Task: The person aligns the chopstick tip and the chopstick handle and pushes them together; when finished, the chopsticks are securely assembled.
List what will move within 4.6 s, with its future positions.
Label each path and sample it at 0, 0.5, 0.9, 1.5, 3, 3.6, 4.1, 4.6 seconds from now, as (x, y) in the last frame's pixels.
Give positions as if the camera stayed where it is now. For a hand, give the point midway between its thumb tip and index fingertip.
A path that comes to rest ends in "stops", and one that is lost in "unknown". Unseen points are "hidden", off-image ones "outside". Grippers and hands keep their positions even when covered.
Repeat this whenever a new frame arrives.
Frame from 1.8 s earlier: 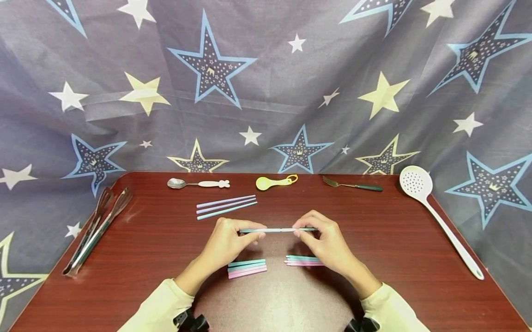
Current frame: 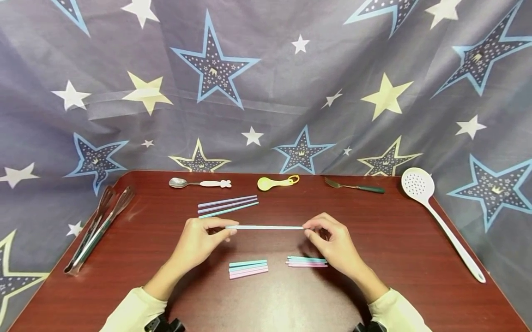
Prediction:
teal chopstick handle: (245, 227) (221, 222) (217, 219) stops
teal chopstick tip: (285, 228) (258, 216) (249, 213) stops
teal chopstick handle: (248, 263) (248, 263) (248, 263) (248, 263) (249, 263) (248, 263) (248, 243) (260, 228)
teal chopstick tip: (307, 258) (307, 258) (307, 258) (307, 258) (308, 260) (309, 260) (314, 240) (312, 225)
left hand: (233, 227) (213, 223) (206, 220) (204, 221) (248, 262) (247, 261) (246, 242) (257, 227)
right hand: (298, 230) (295, 254) (294, 259) (294, 259) (294, 259) (295, 259) (300, 239) (298, 224)

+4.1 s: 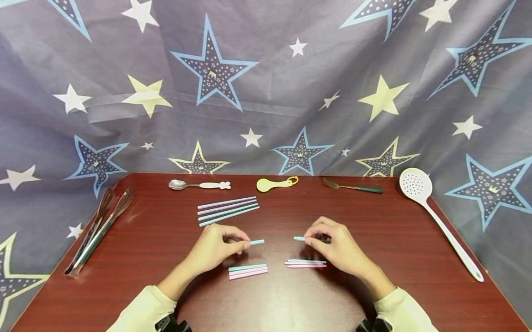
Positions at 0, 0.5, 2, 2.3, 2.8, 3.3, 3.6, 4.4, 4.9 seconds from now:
teal chopstick handle: (247, 243) (258, 228) (259, 234) (260, 234) (261, 231) stops
teal chopstick tip: (313, 240) (310, 224) (301, 233) stops
left hand: (246, 243) (256, 227) (260, 233) (261, 234) (260, 233) (260, 231) (261, 232) (260, 233) (243, 230)
right hand: (299, 239) (297, 224) (286, 234) stops

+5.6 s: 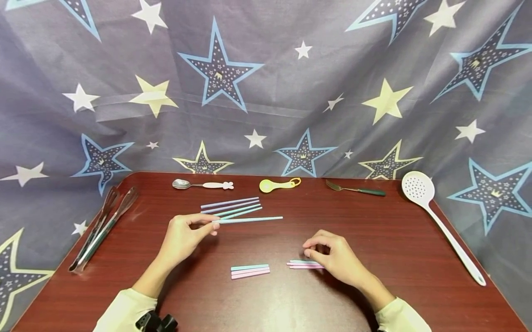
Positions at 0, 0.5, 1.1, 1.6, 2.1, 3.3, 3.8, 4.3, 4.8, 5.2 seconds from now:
teal chopstick tip: (265, 219) (252, 216) stops
teal chopstick handle: (250, 267) (250, 267) (250, 267) (250, 267) (250, 267) (250, 267) (246, 252) (251, 227) (255, 224) (259, 227)
teal chopstick tip: (308, 262) (308, 262) (308, 262) (308, 262) (308, 262) (310, 261) (315, 252) (315, 229) (307, 225) (304, 228)
left hand: (214, 222) (207, 223) (205, 229) (205, 229) (227, 236) (250, 268) (246, 250) (251, 227) (256, 224) (260, 227)
right hand: (298, 250) (296, 262) (296, 262) (296, 262) (295, 262) (296, 261) (301, 251) (301, 230) (292, 226) (290, 228)

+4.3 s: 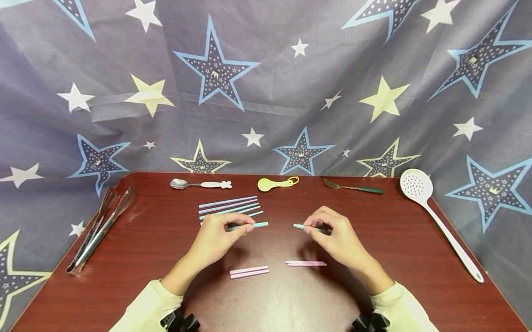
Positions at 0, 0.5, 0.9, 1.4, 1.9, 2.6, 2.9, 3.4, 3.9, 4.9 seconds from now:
teal chopstick handle: (249, 226) (253, 224) (257, 227) (257, 229) (259, 232) (261, 230) (263, 231) (263, 231) (264, 231) (219, 231)
teal chopstick tip: (313, 228) (304, 224) (301, 227) (299, 229) (298, 232) (299, 230) (300, 230) (299, 230) (299, 230) (253, 225)
left hand: (249, 226) (254, 223) (258, 226) (260, 229) (261, 231) (257, 231) (259, 232) (260, 232) (260, 232) (215, 231)
right hand: (299, 229) (289, 225) (287, 227) (285, 230) (283, 233) (286, 231) (287, 231) (286, 230) (286, 232) (294, 256)

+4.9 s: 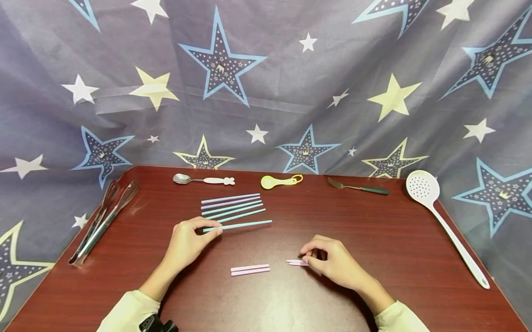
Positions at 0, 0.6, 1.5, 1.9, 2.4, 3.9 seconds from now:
pink chopstick handle: (250, 267) (250, 267) (250, 267) (250, 267) (250, 267) (253, 233)
pink chopstick tip: (307, 262) (307, 262) (307, 262) (307, 262) (308, 263) (318, 233)
left hand: (217, 228) (215, 231) (216, 228) (236, 239) (250, 268) (253, 233)
right hand: (296, 256) (294, 263) (295, 264) (295, 264) (296, 264) (304, 233)

